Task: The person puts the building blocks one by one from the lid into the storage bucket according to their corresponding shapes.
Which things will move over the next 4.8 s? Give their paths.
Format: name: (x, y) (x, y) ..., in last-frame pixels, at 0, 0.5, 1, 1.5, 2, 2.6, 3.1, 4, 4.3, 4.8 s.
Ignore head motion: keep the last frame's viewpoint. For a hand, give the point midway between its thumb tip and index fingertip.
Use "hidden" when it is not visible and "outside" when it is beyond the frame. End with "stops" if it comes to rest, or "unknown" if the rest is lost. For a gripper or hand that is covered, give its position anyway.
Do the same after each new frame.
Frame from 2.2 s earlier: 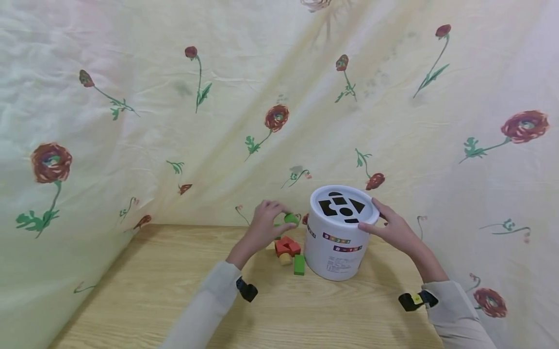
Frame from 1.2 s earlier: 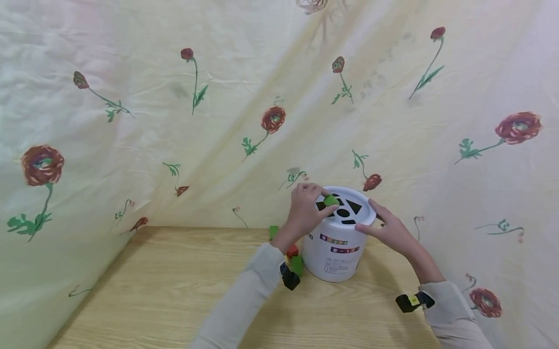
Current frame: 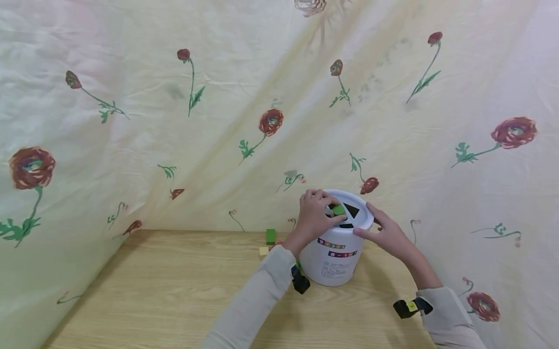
left hand: (352, 209) (351, 207) (329, 206) (309, 215) (291, 239) (290, 264) (290, 268) (294, 272) (292, 272) (292, 254)

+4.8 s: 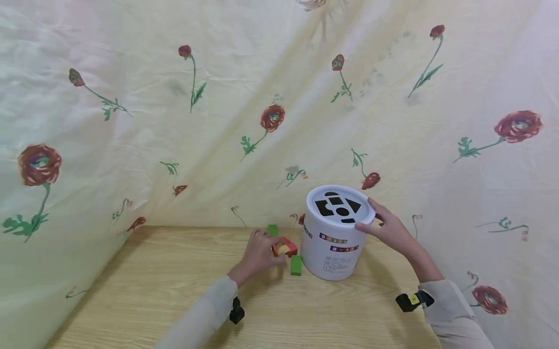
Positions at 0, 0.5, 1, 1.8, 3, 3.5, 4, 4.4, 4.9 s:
yellow semicircle block: (282, 249) (284, 237) (292, 214) (326, 191) (334, 195) stops
left hand: (294, 249) (296, 238) (303, 214) (335, 190) (343, 193) (341, 192) (339, 191) (341, 193) (344, 194)

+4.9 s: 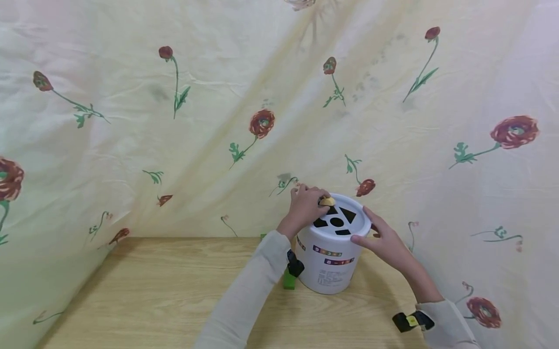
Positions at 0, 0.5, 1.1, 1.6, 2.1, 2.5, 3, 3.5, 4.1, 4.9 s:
left hand: (338, 201) (337, 198) (335, 198) (334, 197) (323, 199) (304, 202) (277, 220) (270, 243) (265, 260) (263, 262)

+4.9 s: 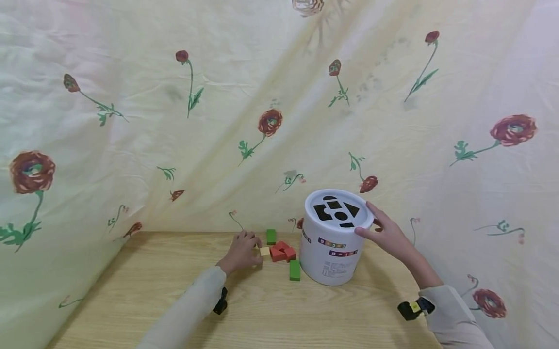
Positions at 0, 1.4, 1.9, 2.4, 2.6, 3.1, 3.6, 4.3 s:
yellow cube block: (265, 252) (265, 232) (278, 206) (307, 194) (318, 191) (332, 195) (335, 198) (334, 199)
left hand: (270, 254) (269, 234) (284, 209) (311, 196) (322, 194) (336, 197) stops

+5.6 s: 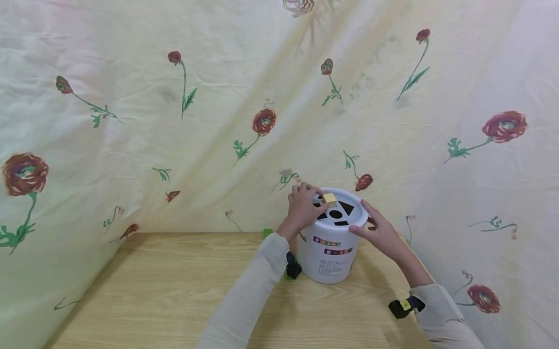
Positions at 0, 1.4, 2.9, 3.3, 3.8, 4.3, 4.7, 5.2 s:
red triangle block: (273, 253) (273, 253) (273, 253) (273, 253) (269, 254) (270, 254) (270, 254) (270, 230)
left hand: (334, 200) (328, 196) (279, 242) (281, 252) (283, 256) (281, 258) (281, 258) (282, 232)

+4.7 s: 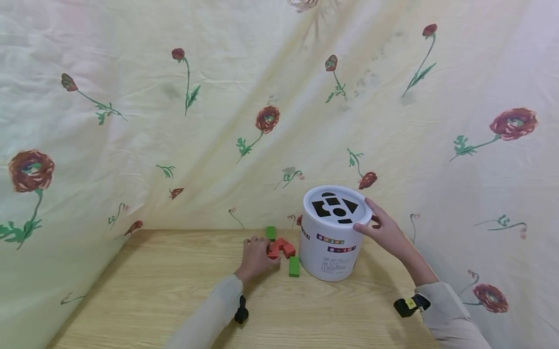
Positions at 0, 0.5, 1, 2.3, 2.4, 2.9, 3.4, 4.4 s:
red triangle block: (273, 252) (273, 228) (300, 195) (343, 199) (344, 199) (350, 199) (349, 200) hidden
left hand: (284, 256) (285, 230) (312, 196) (354, 199) (355, 199) (360, 201) stops

